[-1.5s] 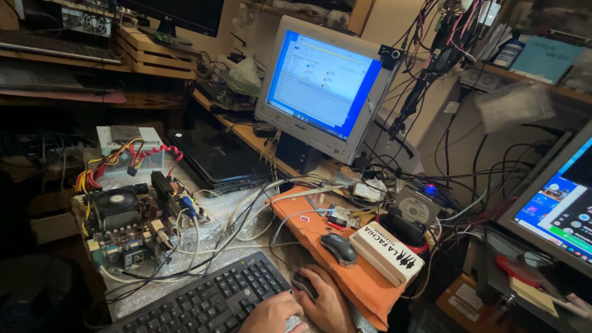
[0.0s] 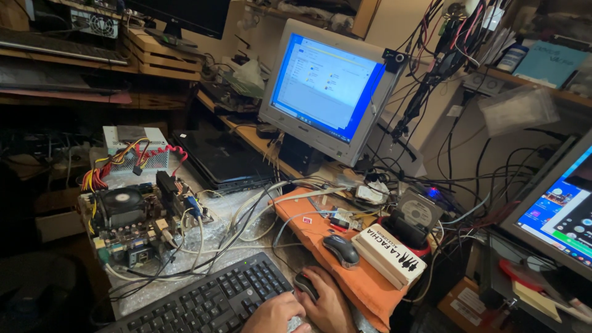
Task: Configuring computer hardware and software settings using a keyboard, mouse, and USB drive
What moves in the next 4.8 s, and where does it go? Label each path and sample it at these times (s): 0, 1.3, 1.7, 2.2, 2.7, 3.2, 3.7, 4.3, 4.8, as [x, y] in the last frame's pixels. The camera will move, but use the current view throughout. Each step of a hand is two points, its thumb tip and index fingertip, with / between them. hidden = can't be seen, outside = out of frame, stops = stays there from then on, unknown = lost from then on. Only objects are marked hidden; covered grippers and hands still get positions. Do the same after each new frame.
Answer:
left hand: [304, 326]/[300, 321] [295, 328]/[294, 318] [297, 329]/[296, 317] outside/[297, 327] outside/[298, 326] outside/[306, 323] [306, 332]/[300, 323] stops
right hand: [300, 291]/[302, 271] [311, 301]/[308, 273] [311, 300]/[308, 273] [311, 299]/[308, 272] [310, 299]/[306, 272] [306, 297]/[301, 274] [302, 295]/[301, 272] stops

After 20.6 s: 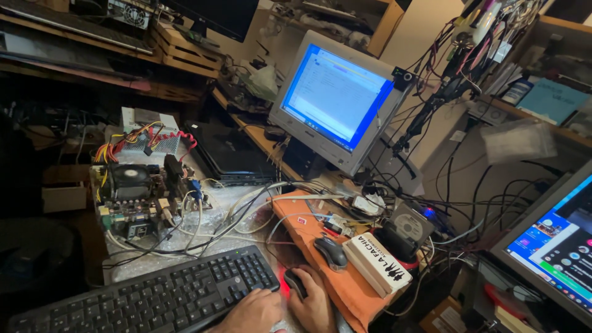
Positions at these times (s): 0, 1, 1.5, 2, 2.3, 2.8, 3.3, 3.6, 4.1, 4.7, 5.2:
left hand: [286, 330]/[274, 318] [278, 320]/[269, 321] [280, 321]/[269, 322] [279, 320]/[270, 321] [278, 321]/[270, 322] [278, 322]/[269, 322] [279, 322]/[269, 322] [279, 321]/[269, 322] [279, 319]/[271, 320] outside/[278, 317] outside/[279, 324]
right hand: [294, 291]/[292, 270] [290, 290]/[290, 271] [291, 289]/[290, 270] [290, 289]/[289, 270] [288, 288]/[289, 270] [288, 288]/[289, 270] [288, 288]/[290, 268] [289, 291]/[290, 270] [287, 291]/[290, 270] [300, 281]/[299, 267] [286, 299]/[284, 280]

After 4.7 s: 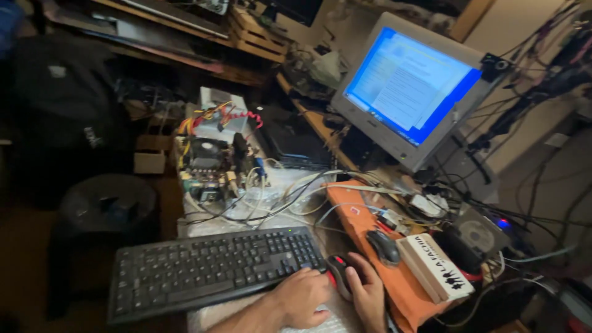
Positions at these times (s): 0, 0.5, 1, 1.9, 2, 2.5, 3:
left hand: [329, 318]/[324, 300] [328, 321]/[324, 306] [296, 331]/[287, 314] [226, 192]/[219, 193] [228, 189]/[221, 191] [231, 184]/[227, 185] [234, 185]/[231, 187]
right hand: [348, 270]/[349, 256] [334, 284]/[334, 266] [313, 282]/[313, 261] [255, 196]/[247, 190] [250, 195]/[246, 190] [240, 202]/[243, 203] [239, 191]/[245, 198]

